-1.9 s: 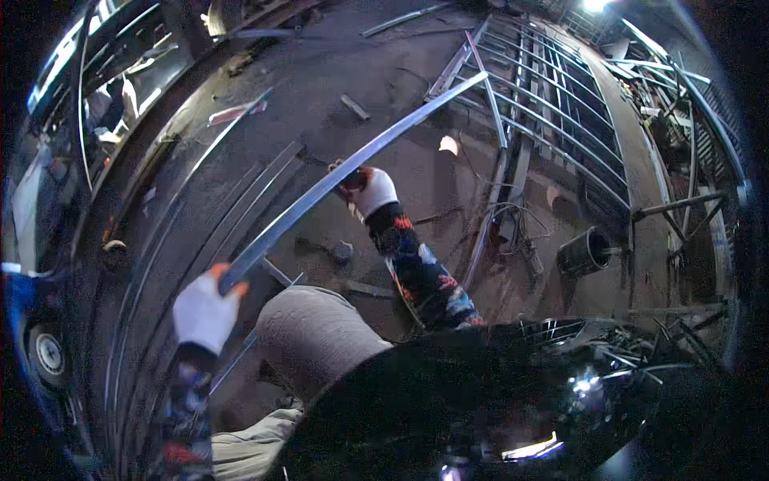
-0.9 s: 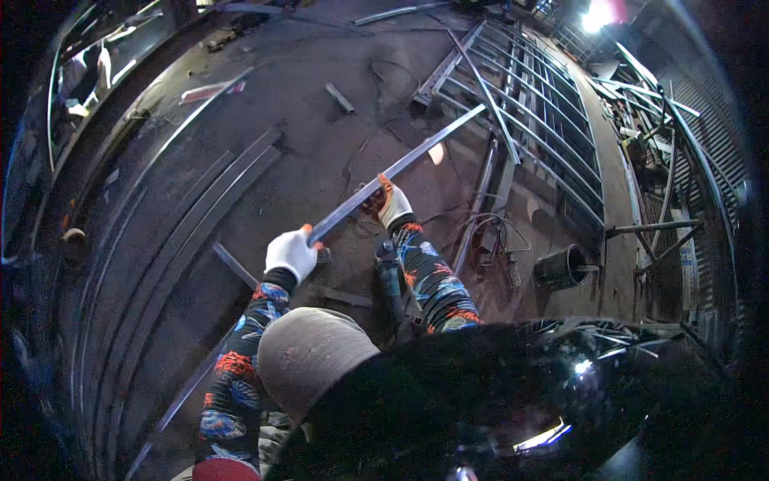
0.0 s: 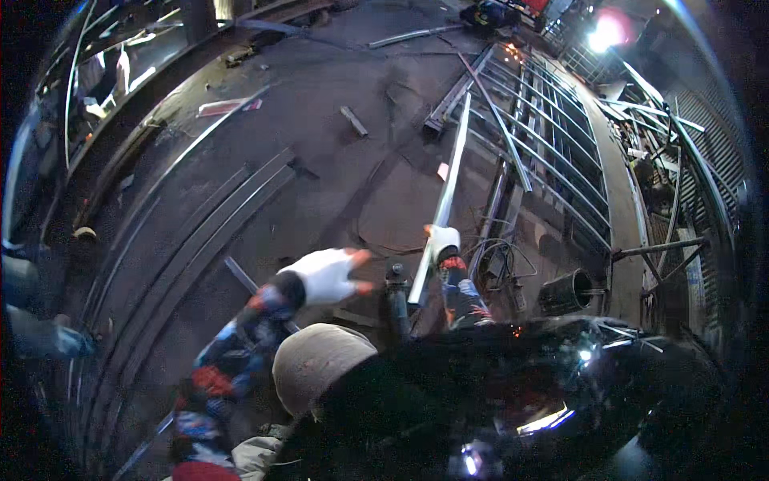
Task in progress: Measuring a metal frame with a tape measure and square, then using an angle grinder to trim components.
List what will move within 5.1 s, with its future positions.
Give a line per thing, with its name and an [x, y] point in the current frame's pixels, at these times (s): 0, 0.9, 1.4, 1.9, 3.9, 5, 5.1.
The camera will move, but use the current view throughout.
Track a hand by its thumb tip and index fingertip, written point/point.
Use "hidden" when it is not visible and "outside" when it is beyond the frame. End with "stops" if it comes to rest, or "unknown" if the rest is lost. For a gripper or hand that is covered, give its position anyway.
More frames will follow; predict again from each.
shorter square metal tube: [447, 198] [515, 178] [508, 221] [482, 166] [490, 237] stops
long square metal tube: [162, 427] [184, 398] [188, 403] [175, 414] [179, 405] [232, 340] [221, 327]
tape measure with yellow blade: [347, 274] [347, 274] [347, 274] [347, 274] [347, 274] [347, 274] [329, 277]
left hand: [368, 287]/[363, 253] [166, 437]/[157, 432] [163, 416]/[167, 414] [161, 434]/[157, 429] [157, 402]/[161, 401] [242, 350]/[232, 335] [238, 337]/[221, 314]
right hand: [428, 225]/[425, 232] [509, 249]/[516, 245] [492, 269]/[515, 263] [471, 302]/[472, 303] [482, 299]/[481, 291] [367, 287]/[377, 254] [352, 286]/[364, 256]

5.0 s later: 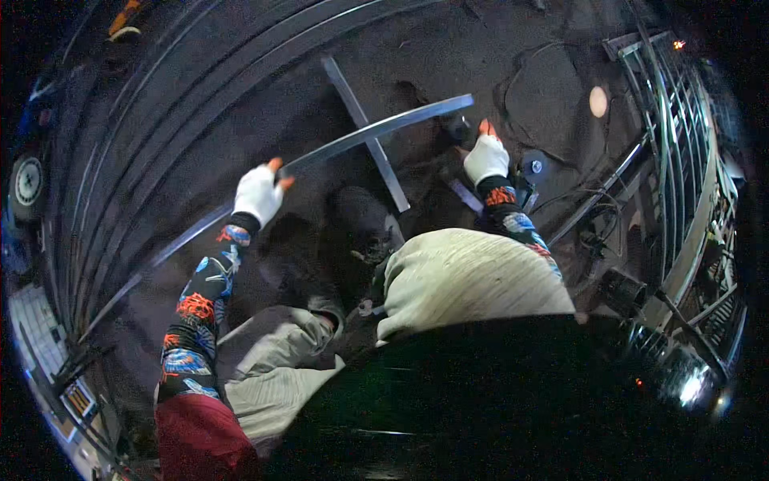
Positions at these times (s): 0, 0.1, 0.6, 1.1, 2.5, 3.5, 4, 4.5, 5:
long square metal tube: [286, 171] [286, 153] [193, 238] [305, 164] [369, 148] [350, 143] stops
tape measure with yellow blade: [457, 127] [435, 123] [424, 136] [408, 156] [424, 171] [376, 197] [315, 198] [252, 200] [288, 195]
left hand: [287, 182]/[278, 162] [291, 166]/[275, 134] [247, 204]/[243, 200] [217, 234]/[213, 212] [282, 198]/[279, 180] [396, 206]/[397, 167] [345, 205]/[335, 189] [257, 208]/[257, 208] [299, 189]/[293, 190]
right hand: [462, 149]/[487, 120] [445, 141]/[470, 115] [413, 121]/[416, 105] [409, 167]/[388, 161] [427, 174]/[395, 163] [410, 172]/[400, 169] [355, 190]/[336, 186] [524, 109]/[517, 105] [520, 97]/[515, 96]

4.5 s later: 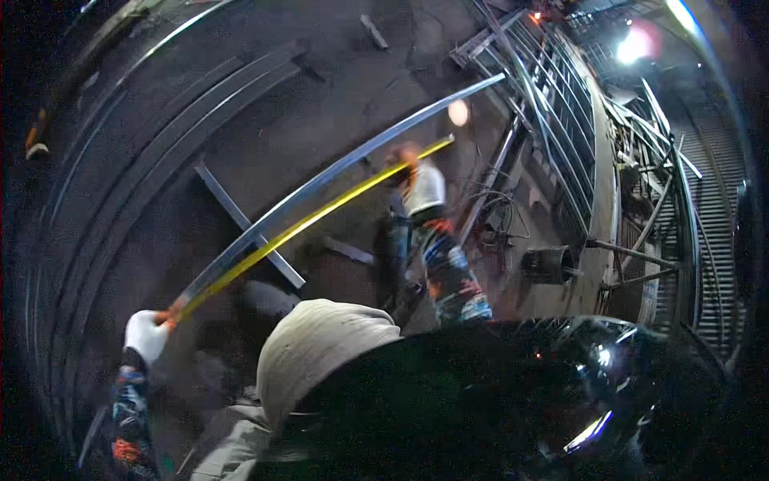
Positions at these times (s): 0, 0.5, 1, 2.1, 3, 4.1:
tape measure with yellow blade: [171, 319] [198, 305] [210, 296] [208, 304] [197, 307] [202, 292]
left hand: [182, 318]/[182, 318] [213, 294]/[209, 295] [209, 298]/[204, 298] [205, 302]/[202, 303] [204, 300]/[202, 300] [207, 293]/[203, 294]
right hand: [402, 157]/[395, 155] [399, 145]/[393, 146] [430, 137]/[431, 135] [429, 127]/[417, 132] [404, 144]/[400, 146] [379, 260]/[376, 248]

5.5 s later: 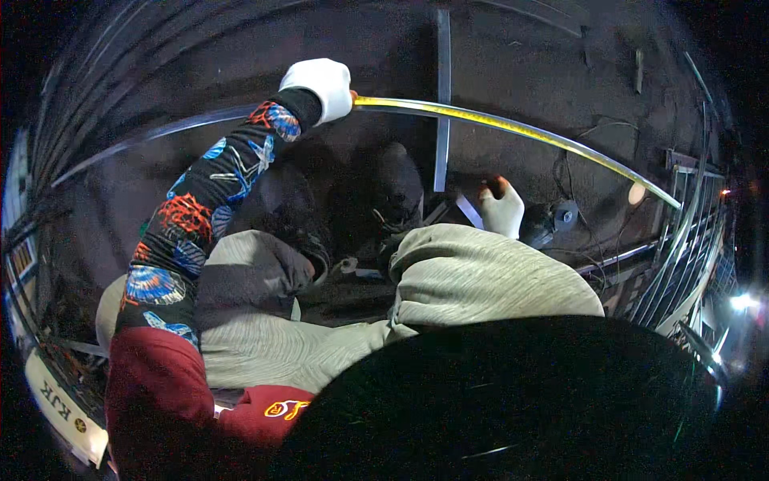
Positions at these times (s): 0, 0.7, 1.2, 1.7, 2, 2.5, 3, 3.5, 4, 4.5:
tape measure with yellow blade: [351, 100] [359, 102] [364, 103] [367, 102] [365, 103] [364, 101] [368, 112] [372, 126] [402, 117] [419, 135]
small marking scribe: [484, 184] [450, 131] [427, 111] [421, 104] [418, 103] [416, 100] [415, 96] [437, 192] hidden hidden
left hand: [353, 93]/[336, 95] [355, 98]/[337, 95] [351, 102]/[343, 97] [354, 104]/[344, 98] [352, 103]/[344, 98] [352, 100]/[344, 96] [353, 108]/[347, 105] [377, 119]/[355, 117] [427, 111]/[400, 112] [425, 127]/[424, 126]
right hand: [483, 189]/[488, 177] [465, 150]/[457, 127] [433, 118]/[436, 103] [428, 110]/[429, 96] [426, 112]/[425, 96] [422, 106]/[424, 94] [415, 102]/[418, 96] [445, 192]/[441, 184] [474, 203]/[473, 196] [484, 204]/[495, 184]

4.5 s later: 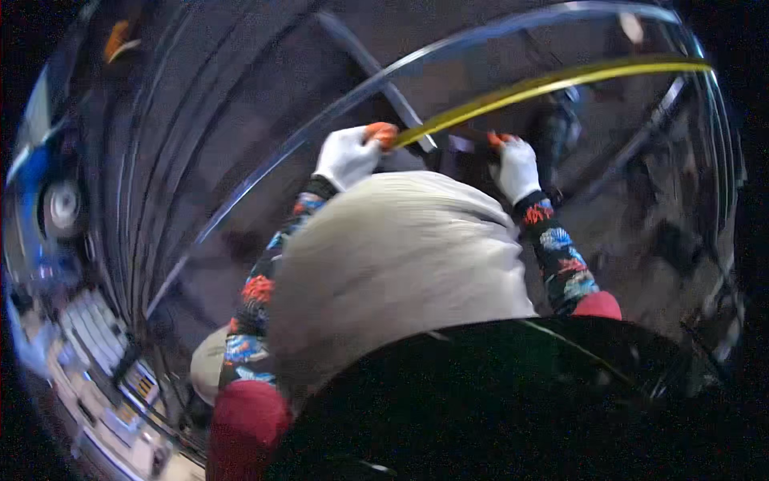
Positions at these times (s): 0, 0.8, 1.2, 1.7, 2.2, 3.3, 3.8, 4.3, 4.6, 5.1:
long square metal tube: [358, 94] [358, 94] [343, 116] [351, 114] [351, 114] [351, 114] [351, 114] [351, 114] [355, 113] [360, 120]
metal try square: [461, 143] [473, 148] [459, 108] [412, 113] [412, 107] [410, 110] [410, 112] [410, 110] [424, 90] [422, 85]
left hand: [387, 134]/[391, 132] [350, 135]/[338, 113] [338, 128]/[329, 124] [378, 107]/[366, 95] [372, 94]/[370, 90] [372, 95]/[370, 91] [373, 96]/[370, 92] [373, 95]/[369, 89] [375, 119]/[367, 113] [374, 126]/[369, 120]
right hand: [496, 159]/[493, 135] [505, 153]/[495, 140] [487, 123]/[480, 109] [427, 111]/[423, 101] [454, 116]/[452, 105] [413, 87]/[413, 76] [408, 90]/[414, 84] [428, 121]/[432, 112] [444, 105]/[444, 97] [444, 102]/[443, 96]

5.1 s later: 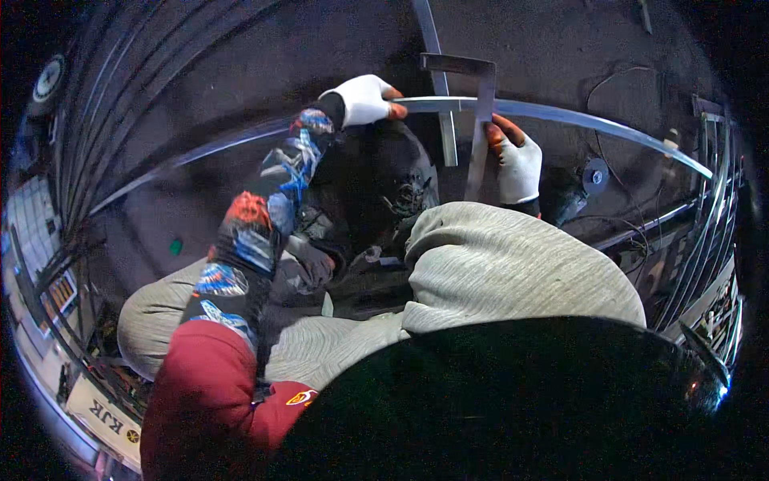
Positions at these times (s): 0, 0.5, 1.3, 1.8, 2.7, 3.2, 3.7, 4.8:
long square metal tube: [406, 105] [427, 98] [399, 99] [440, 84] [420, 95] stops
metal try square: [484, 102] [473, 108] [456, 118] [512, 121] [446, 113] [450, 114] [453, 115] [456, 111]
left hand: [403, 112]/[396, 101] [375, 109]/[364, 108] [357, 112]/[356, 105] [427, 92]/[421, 79] [408, 75]/[406, 66] [421, 81]/[416, 77] [427, 80]/[422, 76] [426, 78]/[414, 69]
right hand: [489, 125]/[487, 117] [498, 149]/[498, 137] [467, 146]/[465, 136] [513, 153]/[511, 143] [453, 123]/[454, 118] [458, 126]/[461, 121] [459, 127]/[461, 122] [476, 98]/[479, 86]

